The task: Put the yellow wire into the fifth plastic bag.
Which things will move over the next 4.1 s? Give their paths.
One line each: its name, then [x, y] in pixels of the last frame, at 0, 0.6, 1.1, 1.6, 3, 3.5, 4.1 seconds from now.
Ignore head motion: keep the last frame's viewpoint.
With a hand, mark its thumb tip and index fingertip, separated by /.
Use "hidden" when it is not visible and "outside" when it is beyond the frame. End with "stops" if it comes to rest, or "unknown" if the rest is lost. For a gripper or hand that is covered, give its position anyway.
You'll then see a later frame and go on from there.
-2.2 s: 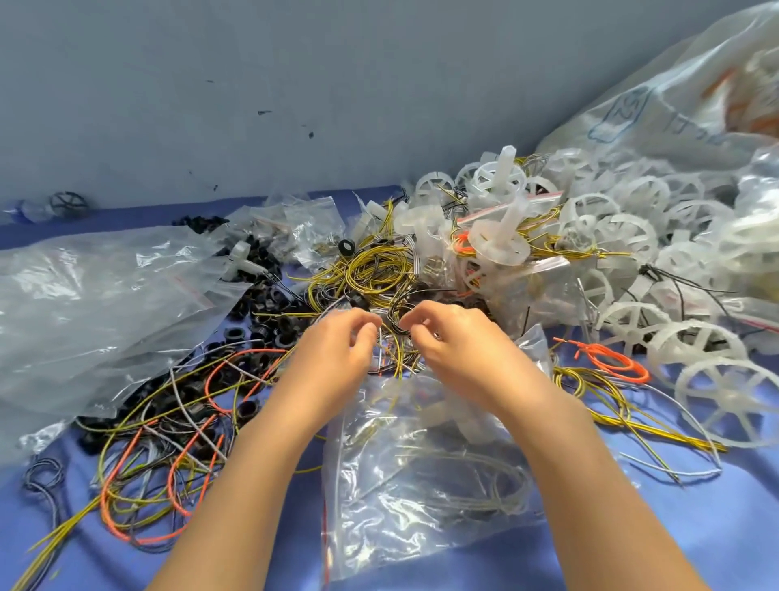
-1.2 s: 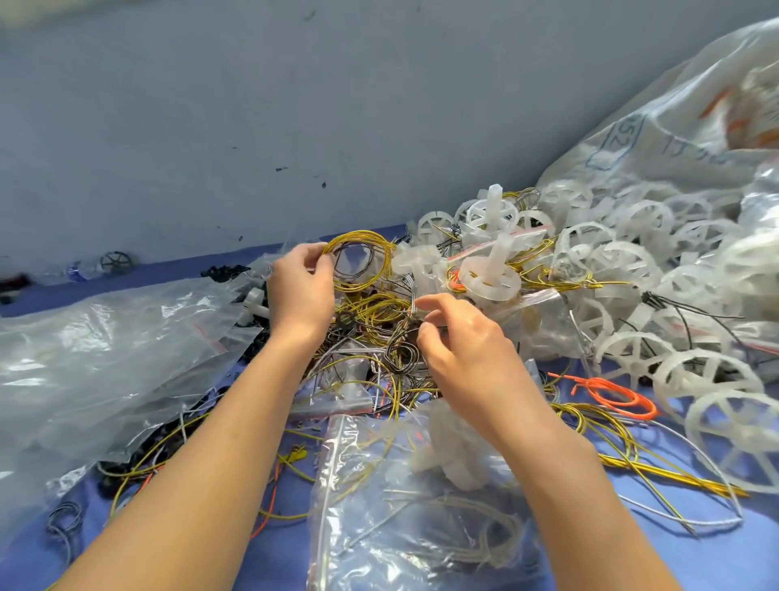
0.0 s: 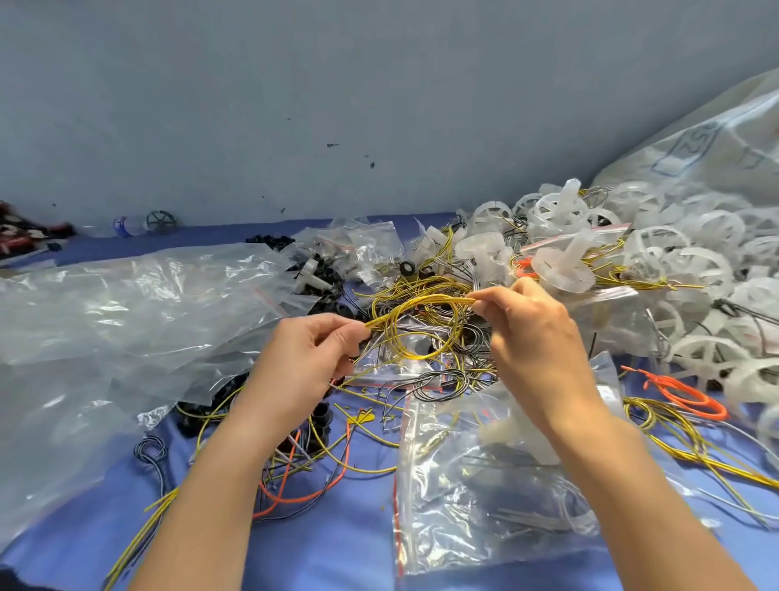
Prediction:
coiled yellow wire: [420, 322] [349, 255] [396, 251] [375, 391] [589, 546] stops
large clear zip bag with parts: [499, 481] [499, 481] [499, 481] [526, 474] [527, 492] [534, 494] [534, 494]
left hand: [355, 323]/[369, 333] [384, 310]/[408, 307] [399, 285]/[431, 294] [337, 411]/[353, 424] [480, 439]/[492, 453] [401, 345]/[417, 353] [352, 336]/[363, 329]
right hand: [481, 298]/[471, 296] [381, 313]/[361, 306] [393, 307]/[395, 306] [418, 446]/[382, 447] [529, 295]/[505, 257] [461, 337]/[437, 322] [469, 380]/[453, 378]

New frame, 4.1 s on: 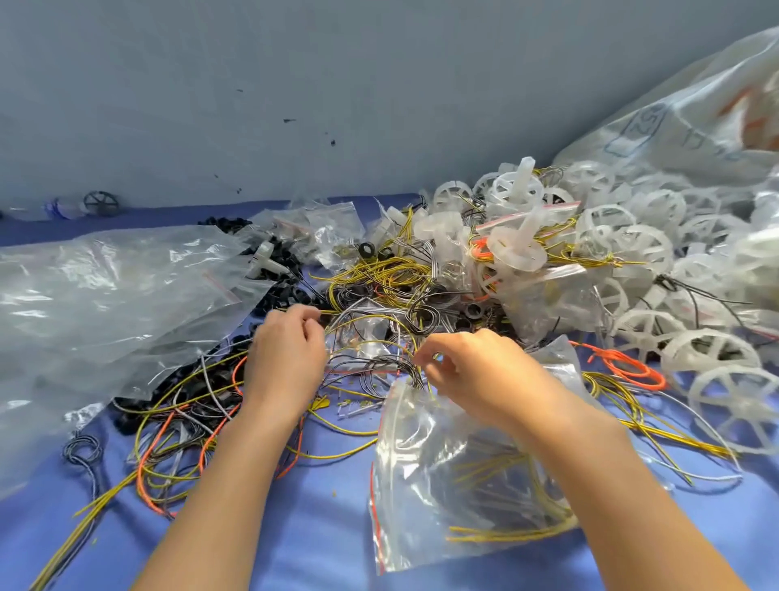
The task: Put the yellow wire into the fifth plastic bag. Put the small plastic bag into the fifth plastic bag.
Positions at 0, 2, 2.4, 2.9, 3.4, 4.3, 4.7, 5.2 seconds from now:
large clear zip bag with parts: [481, 469] [471, 448] [466, 460] stops
small zip bag of hardware: [550, 301] [550, 301] [550, 301] [550, 301] [550, 301] [550, 301] [566, 299] [628, 229]
left hand: [306, 319]/[318, 312] [406, 439]/[420, 459] [407, 310]/[426, 315] [444, 343]/[448, 351] [447, 331]/[449, 341] [412, 330]/[417, 341] [524, 298]/[506, 292] [548, 190]/[544, 195]
right hand: [424, 360]/[409, 358] [393, 340]/[358, 352] [433, 313]/[417, 325] [550, 289]/[532, 289] [609, 306]/[608, 297] [606, 305]/[608, 311] [610, 304]/[609, 309] [602, 269]/[604, 250]

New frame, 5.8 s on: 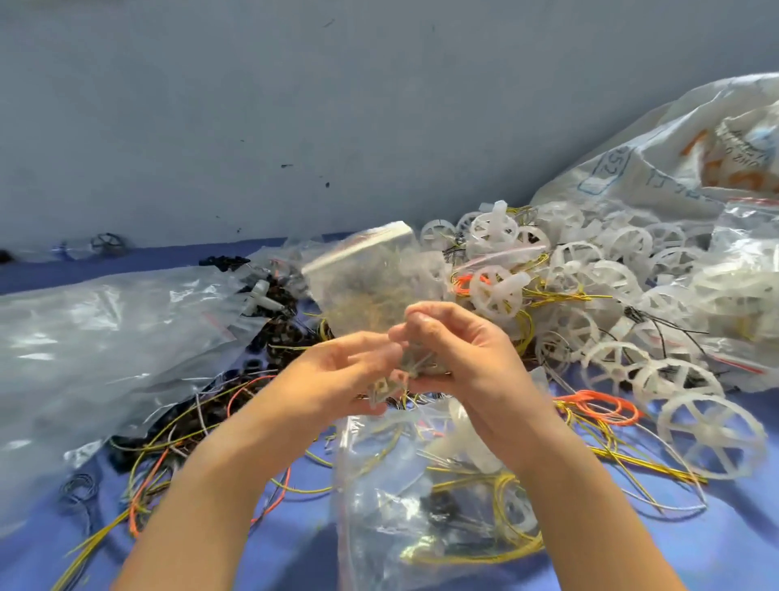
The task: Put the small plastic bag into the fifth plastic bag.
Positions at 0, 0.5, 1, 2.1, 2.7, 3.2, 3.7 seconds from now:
large clear zip bag with parts: [444, 494] [444, 494] [444, 494] [444, 494] [444, 494] [444, 494] [461, 488]
small zip bag of hardware: [371, 305] [348, 326] [336, 328] [364, 346] [374, 355] [367, 383] [272, 451]
left hand: [406, 353]/[413, 344] [354, 348]/[365, 350] [348, 342]/[368, 342] [372, 350]/[384, 353] [381, 355]/[384, 345] [370, 373]/[384, 356] [255, 439]/[270, 439]
right hand: [412, 320]/[403, 317] [360, 365]/[359, 356] [351, 380]/[351, 345] [381, 363]/[377, 347] [393, 353]/[386, 344] [380, 356]/[380, 362] [372, 416]/[313, 443]

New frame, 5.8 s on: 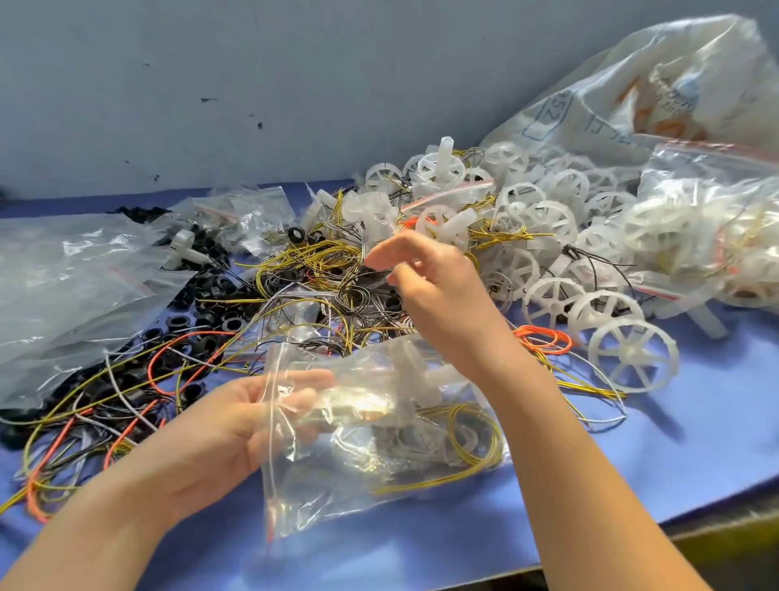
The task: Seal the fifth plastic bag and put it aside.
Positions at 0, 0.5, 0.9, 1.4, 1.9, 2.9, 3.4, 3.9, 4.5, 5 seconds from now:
coiled yellow wire: [456, 448] [456, 448] [456, 448] hidden hidden [256, 438] [241, 433] [245, 438] [260, 448] [259, 455]
large clear zip bag with parts: [383, 433] [390, 443] [377, 428] [380, 299] [308, 286] [310, 350] [288, 333] [289, 340] [294, 340] [300, 335]
small zip bag of hardware: [341, 405] [351, 385] [360, 366] [374, 336] [279, 353] [287, 422] [270, 412] [267, 415] [274, 425] [275, 423]
right hand: [402, 265]/[366, 260] [295, 360]/[300, 343] [278, 342]/[295, 357] [408, 165]/[390, 190] [436, 148]/[410, 164] [403, 201]/[374, 219] [370, 175]/[354, 195] [354, 190]/[330, 186] [361, 197]/[348, 164] [362, 193]/[340, 194]

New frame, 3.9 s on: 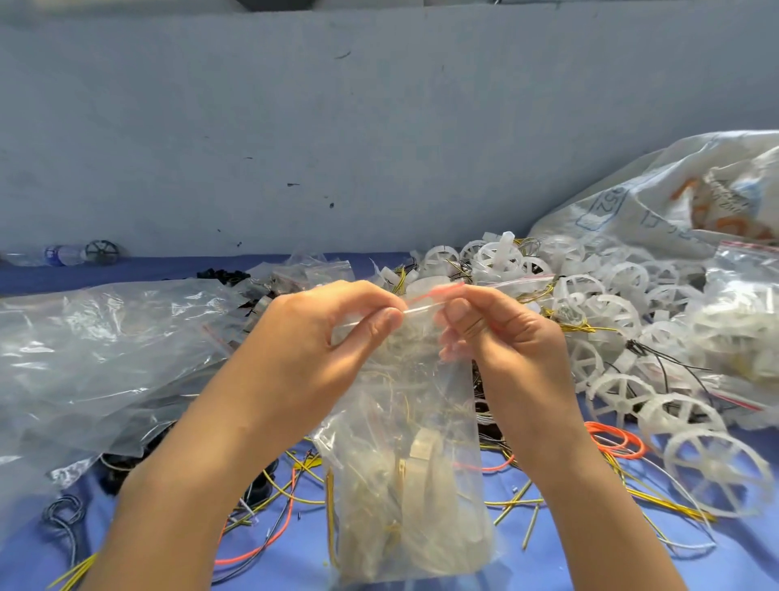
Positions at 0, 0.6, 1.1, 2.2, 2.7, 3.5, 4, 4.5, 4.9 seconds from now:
coiled yellow wire: [332, 518] [346, 531] [346, 538] [334, 525] [347, 537] [356, 535] [360, 532] [353, 517] [360, 511]
large clear zip bag with parts: [402, 439] [405, 440] [409, 435] [403, 440] [413, 445] [414, 450] stops
small zip bag of hardware: [365, 502] [372, 513] [373, 511] [365, 510] [375, 515] [384, 510] [387, 507] [385, 510] [391, 504]
left hand: [398, 314]/[410, 316] [410, 318]/[416, 325] [405, 313]/[414, 314] [389, 295]/[392, 301] [419, 309]/[421, 303] [406, 323]/[403, 338] [348, 325]/[351, 338] [375, 308]/[388, 304] [388, 304]/[394, 302]
right hand: [449, 302]/[429, 297] [455, 308]/[445, 280] [457, 306]/[434, 301] [448, 304]/[424, 299] [447, 305]/[426, 303] [433, 311]/[418, 320] [489, 294]/[471, 296] [380, 327]/[387, 332] [390, 315]/[388, 322]

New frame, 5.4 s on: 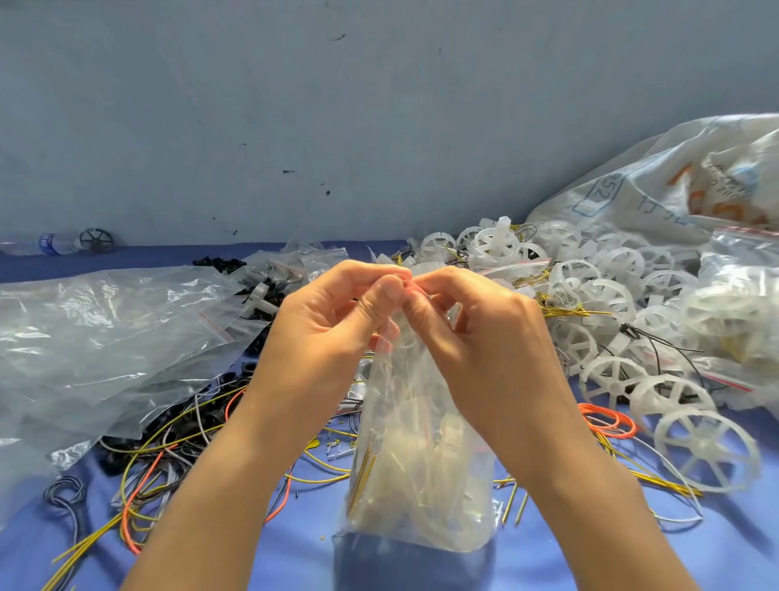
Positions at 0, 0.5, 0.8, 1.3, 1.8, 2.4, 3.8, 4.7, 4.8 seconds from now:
coiled yellow wire: [362, 481] [338, 454] [320, 443] hidden hidden outside hidden hidden hidden
large clear zip bag with parts: [420, 426] [405, 396] [390, 382] hidden hidden outside hidden hidden hidden
small zip bag of hardware: [396, 473] [372, 454] [357, 424] hidden hidden outside hidden hidden hidden
left hand: [400, 285]/[415, 280] [332, 246]/[351, 263] [295, 239]/[315, 256] unknown
right hand: [398, 288]/[398, 295] [438, 290]/[434, 310] [461, 292]/[453, 292] unknown

